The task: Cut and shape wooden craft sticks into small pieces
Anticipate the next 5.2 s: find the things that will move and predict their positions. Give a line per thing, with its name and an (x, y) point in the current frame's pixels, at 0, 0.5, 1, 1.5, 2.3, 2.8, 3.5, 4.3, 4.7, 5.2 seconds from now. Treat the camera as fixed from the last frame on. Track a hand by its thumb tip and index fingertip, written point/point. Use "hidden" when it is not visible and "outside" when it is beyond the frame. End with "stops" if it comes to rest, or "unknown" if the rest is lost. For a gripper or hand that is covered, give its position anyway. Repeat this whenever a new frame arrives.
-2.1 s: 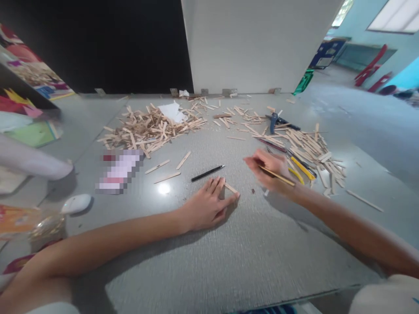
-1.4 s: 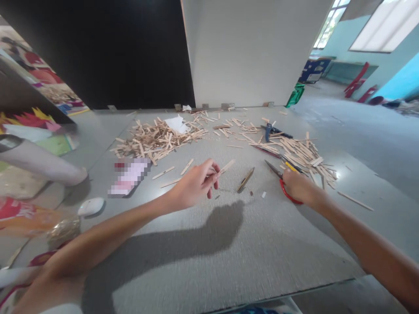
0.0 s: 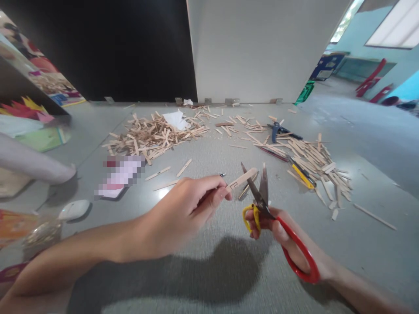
marked wooden craft stick: (238, 181) (232, 173) (224, 184) (221, 181) (223, 188) (223, 188) (221, 187) (221, 184) (220, 182) (223, 179)
slim yellow-brown craft knife: (247, 188) (247, 188) (247, 188) (238, 175) (231, 185) (231, 186) (229, 187) (227, 183) (225, 182) (230, 186)
scissors with red and yellow handles: (270, 215) (281, 179) (287, 179) stops
left hand: (226, 188)/(226, 206) (221, 176)/(210, 197) (219, 183)/(219, 196) (215, 179)/(212, 191) (214, 185)/(211, 196) (215, 186)/(210, 196) (213, 187)/(209, 197) (214, 185)/(211, 196) (213, 186)/(212, 194) (213, 185)/(216, 191)
right hand: (274, 225)/(247, 216) (273, 186)/(282, 191) (246, 185)/(250, 191) (247, 181)/(241, 178) (243, 193)/(233, 187) (245, 191)/(233, 187) (242, 187)/(237, 190) (234, 185)/(234, 186) (239, 186)/(234, 189) (236, 186)/(238, 199)

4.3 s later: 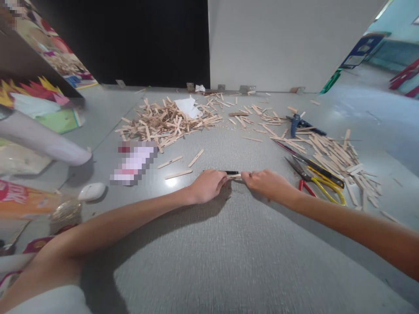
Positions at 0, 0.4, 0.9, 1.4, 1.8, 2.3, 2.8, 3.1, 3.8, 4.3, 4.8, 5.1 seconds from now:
marked wooden craft stick: (233, 177) (232, 175) (236, 172) (239, 179) (238, 176) (239, 178) (237, 175) (238, 171) (234, 165) (233, 163) (228, 163) (232, 165)
slim yellow-brown craft knife: (242, 177) (241, 176) (252, 182) (252, 182) (245, 181) (244, 184) (240, 185) (242, 183) (247, 175) hidden (243, 174) (244, 175)
left hand: (225, 178)/(222, 188) (225, 179)/(223, 186) (226, 177)/(228, 183) (230, 182)/(227, 192) (230, 181)/(227, 192) (229, 183)/(229, 192) (228, 183)/(229, 191) (231, 179)/(231, 188) (231, 174)/(229, 187) (228, 172)/(223, 186) (227, 170)/(226, 182) (227, 176)/(223, 185)
right hand: (247, 179)/(245, 180) (253, 180)/(246, 183) (250, 181)/(252, 194) (241, 192)/(254, 202) (237, 193)/(249, 203) (238, 191)/(249, 203) (237, 187)/(243, 200) (234, 192)/(240, 200) (244, 187)/(243, 198) (249, 185)/(250, 196) (241, 186)/(249, 195) (239, 192)/(249, 198)

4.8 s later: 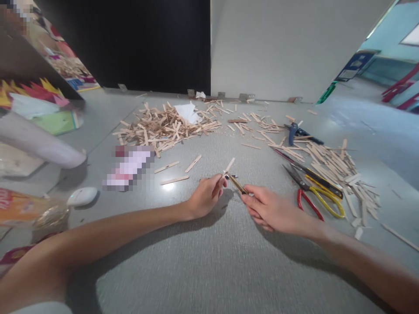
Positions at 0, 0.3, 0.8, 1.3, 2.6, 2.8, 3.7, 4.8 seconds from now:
marked wooden craft stick: (227, 170) (230, 173) (229, 173) (234, 178) (230, 175) (232, 175) (231, 178) (234, 204)
slim yellow-brown craft knife: (240, 187) (242, 187) (238, 190) (245, 188) (235, 192) (242, 189) (240, 193) (245, 204)
left hand: (225, 177)/(224, 190) (225, 183)/(221, 193) (222, 187)/(221, 194) (221, 191)/(224, 196) (224, 184)/(222, 194) (225, 186)/(222, 195) (225, 188)/(223, 196) (240, 209)/(233, 202)
right hand: (239, 195)/(247, 204) (237, 201)/(247, 208) (229, 199)/(245, 206) (238, 199)/(256, 202) (227, 199)/(239, 208) (230, 202)/(245, 208) (227, 206)/(238, 212) (246, 204)/(253, 214)

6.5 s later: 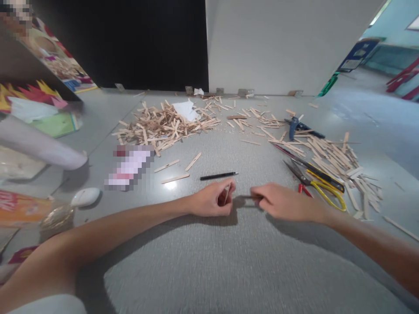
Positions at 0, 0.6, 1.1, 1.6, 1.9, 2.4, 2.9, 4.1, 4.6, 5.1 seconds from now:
marked wooden craft stick: (228, 194) (232, 192) (254, 169) (262, 162) (268, 171) (282, 199) (280, 211) (279, 214) (276, 211) (278, 209)
slim yellow-brown craft knife: (253, 197) (289, 202) stops
scissors with red and yellow handles: (308, 183) (305, 184) (315, 176) hidden (348, 289) (313, 258) (301, 257) (289, 249) (285, 245) (286, 246)
left hand: (236, 211)/(230, 197) (239, 192)/(235, 193) (249, 175)/(245, 180) (255, 173)/(261, 197) (259, 181)/(256, 208) (273, 208)/(267, 238) (272, 216)/(267, 246) (271, 220)/(262, 249) (271, 217)/(265, 247) (273, 214)/(266, 245)
right hand: (263, 199)/(264, 206) (299, 187)/(294, 192) (315, 188)/(315, 189) (365, 253)/(287, 228) (319, 285)/(264, 248) (300, 269)/(254, 241) (289, 273)/(264, 259) (270, 257)/(258, 256) (271, 247)/(268, 257) (272, 241)/(263, 256)

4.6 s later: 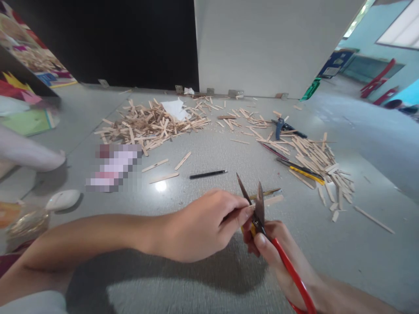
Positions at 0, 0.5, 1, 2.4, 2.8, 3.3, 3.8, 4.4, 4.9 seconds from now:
marked wooden craft stick: (259, 204) (260, 202) (262, 181) (263, 202) (262, 205) stops
left hand: (254, 209)/(249, 238) (256, 207)/(250, 236) (256, 188)/(249, 219) (254, 209)/(248, 238) (256, 209)/(248, 239) (255, 208)/(246, 237) (255, 210)/(247, 239) (255, 210)/(248, 239) (256, 211)/(251, 240)
right hand: (253, 238)/(254, 249) (255, 232)/(249, 248) (262, 236)/(244, 241) (267, 253)/(244, 245) (267, 255)/(241, 241) (263, 251)/(241, 239) (264, 252)/(240, 240) (264, 252)/(242, 243) (267, 249)/(246, 248)

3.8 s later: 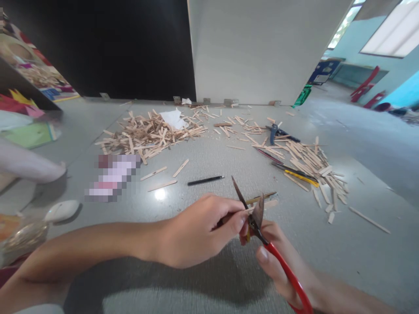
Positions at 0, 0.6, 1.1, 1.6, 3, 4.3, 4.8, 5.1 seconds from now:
marked wooden craft stick: (255, 209) (255, 209) (255, 209) (252, 208) (253, 209) (244, 174) (243, 173) (241, 172)
left hand: (248, 213)/(242, 242) (248, 213)/(242, 241) (249, 214)/(246, 242) (248, 214)/(248, 246) (253, 214)/(248, 244) (233, 184)/(232, 211) (230, 185)/(228, 208) (230, 183)/(230, 206)
right hand: (256, 252)/(236, 244) (256, 252)/(237, 247) (258, 249)/(242, 251) (258, 243)/(243, 252) (258, 250)/(243, 251) (241, 234)/(260, 251) (242, 228)/(263, 250) (241, 228)/(265, 250)

